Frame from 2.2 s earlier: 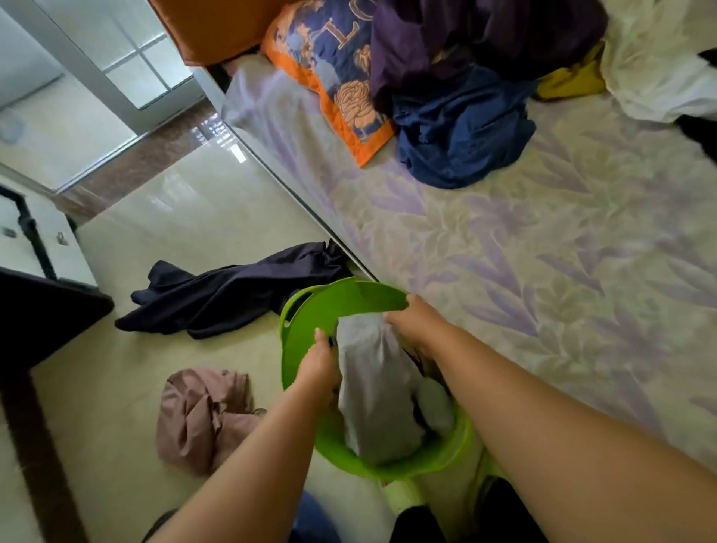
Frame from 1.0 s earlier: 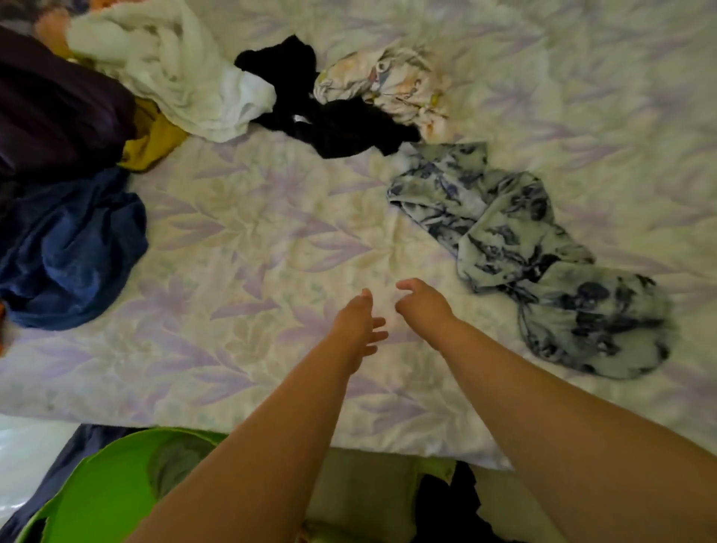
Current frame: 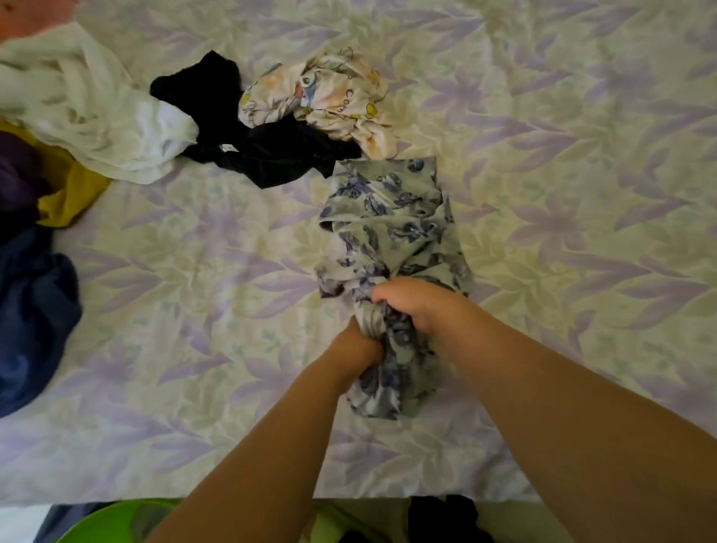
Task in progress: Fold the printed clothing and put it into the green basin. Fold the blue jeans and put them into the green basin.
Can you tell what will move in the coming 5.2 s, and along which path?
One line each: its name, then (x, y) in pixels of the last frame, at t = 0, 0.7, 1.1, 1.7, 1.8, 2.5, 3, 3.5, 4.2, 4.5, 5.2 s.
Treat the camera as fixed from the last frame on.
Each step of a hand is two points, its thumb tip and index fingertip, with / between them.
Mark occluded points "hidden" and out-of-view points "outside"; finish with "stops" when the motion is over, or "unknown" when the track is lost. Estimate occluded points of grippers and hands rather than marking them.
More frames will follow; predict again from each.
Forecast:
gray floral-print garment: (392, 280) (282, 294) (224, 342) (189, 438) (199, 438) outside outside outside (232, 527) (246, 524) (246, 524)
left hand: (387, 349)/(379, 315) (121, 368)/(179, 376) outside/(70, 451) outside outside outside outside outside outside outside outside
right hand: (372, 298)/(380, 304) (257, 338)/(273, 314) (187, 393)/(176, 328) (143, 528)/(154, 522) (120, 542)/(146, 524) outside outside outside outside outside outside

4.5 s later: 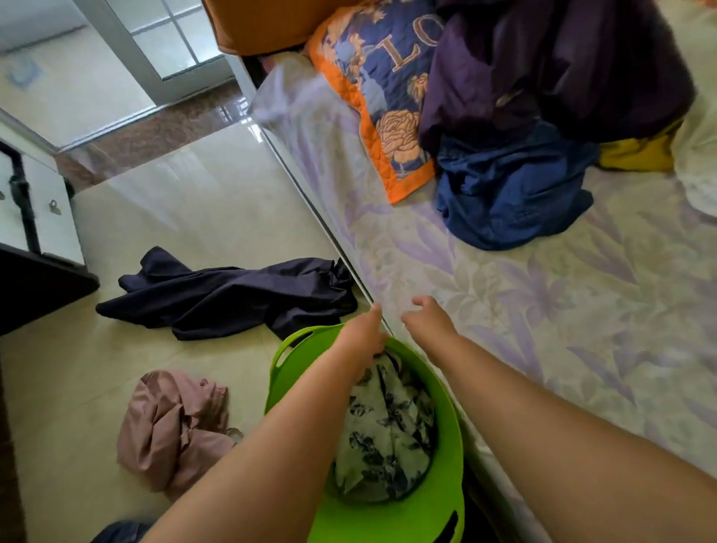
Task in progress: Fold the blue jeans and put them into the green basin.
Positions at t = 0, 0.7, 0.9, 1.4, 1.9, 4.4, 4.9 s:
blue jeans: (513, 188) (513, 188) (508, 185) (495, 224) (475, 252) (343, 328) (364, 407)
left hand: (379, 307)/(379, 320) (487, 190)/(475, 209) (495, 188)/(476, 210) (456, 226)/(447, 235) (435, 288)/(443, 295) unknown
right hand: (407, 314)/(415, 297) (527, 215)/(550, 180) (519, 232)/(519, 233) (561, 225)/(559, 243) (557, 234)/(538, 246) (374, 374)/(367, 392) (439, 414)/(435, 408)

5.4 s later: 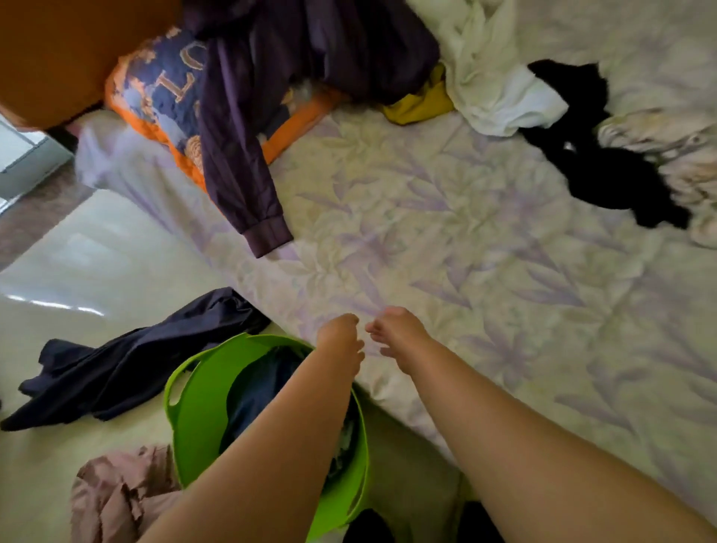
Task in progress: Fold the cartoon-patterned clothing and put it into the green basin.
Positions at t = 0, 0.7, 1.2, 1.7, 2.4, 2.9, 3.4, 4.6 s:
cream cartoon-patterned garment: (672, 151) (672, 151) (691, 151) (663, 178) (555, 235) (343, 288) (215, 302) (282, 423)
left hand: (366, 316)/(364, 320) (595, 221)/(587, 225) (630, 190)/(618, 195) (651, 189)/(629, 210) (493, 278)/(501, 254) (313, 324)/(263, 269) (245, 362)/(224, 310) (264, 387)/(257, 386)
right hand: (374, 326)/(379, 312) (620, 224)/(622, 213) (710, 175)/outside (646, 210)/(634, 199) (533, 220)/(522, 229) (309, 280)/(319, 287) (130, 298)/(123, 288) (288, 368)/(299, 354)

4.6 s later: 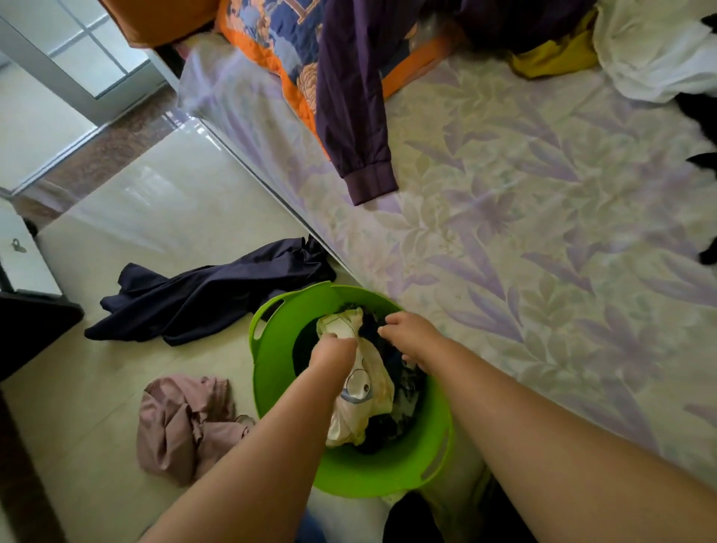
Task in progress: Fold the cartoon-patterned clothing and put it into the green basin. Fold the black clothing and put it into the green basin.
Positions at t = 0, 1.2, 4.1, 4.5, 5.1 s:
cream cartoon-patterned garment: (356, 381) hidden (349, 434) (349, 434) hidden
black garment: (702, 134) (702, 134) (301, 377) (344, 383) (377, 380)
left hand: (352, 340)/(340, 339) outside/(687, 183) (257, 335)/(285, 358) (299, 389)/(297, 386) (395, 271)/(388, 282)
right hand: (381, 325)/(388, 314) outside (327, 363)/(323, 369) (387, 348)/(389, 351) (405, 279)/(407, 271)

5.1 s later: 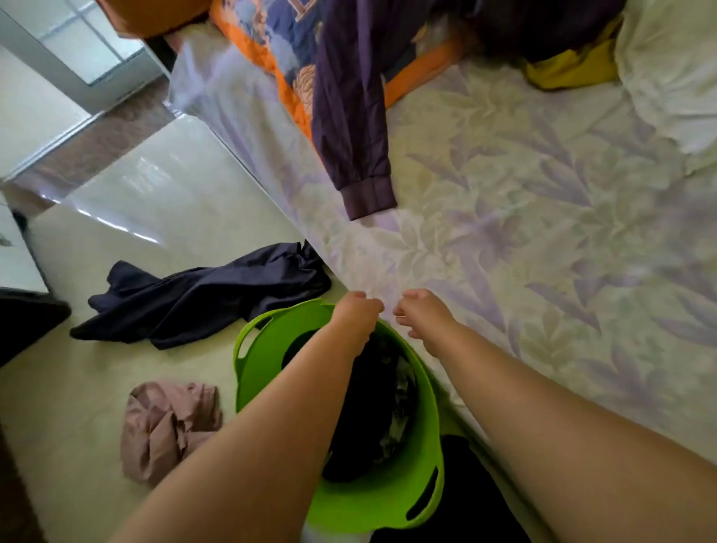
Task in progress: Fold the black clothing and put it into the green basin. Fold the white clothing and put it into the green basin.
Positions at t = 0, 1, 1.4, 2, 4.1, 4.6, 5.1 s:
white garment: (672, 73) (672, 73) (661, 43) (595, 163) (329, 382) (321, 352) (358, 352)
left hand: (389, 292)/(382, 301) (574, 121)/(561, 120) (611, 102)/(595, 120) (543, 174)/(544, 178) (302, 384)/(305, 374) (333, 380)/(322, 344) (379, 386)/(362, 338)
right hand: (400, 299)/(403, 288) (634, 123)/(648, 108) (610, 150)/(616, 139) (562, 217)/(558, 235) unknown

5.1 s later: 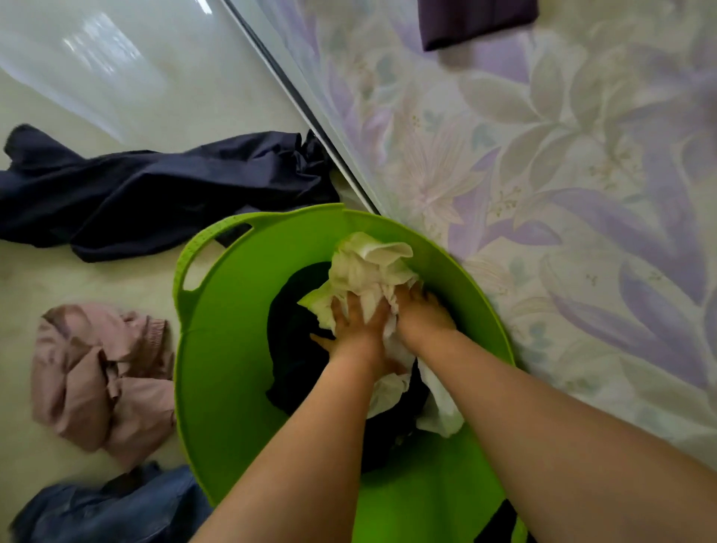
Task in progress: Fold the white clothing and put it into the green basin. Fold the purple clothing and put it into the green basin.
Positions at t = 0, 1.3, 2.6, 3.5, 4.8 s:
white garment: (375, 313) (360, 352) stops
purple jacket: (476, 20) outside outside (597, 101) (614, 84)
left hand: (405, 367)/(382, 294) outside outside/(582, 43) (470, 117)/(399, 137) (688, 35)/outside
right hand: (398, 309)/(401, 278) outside outside/(714, 165) outside outside

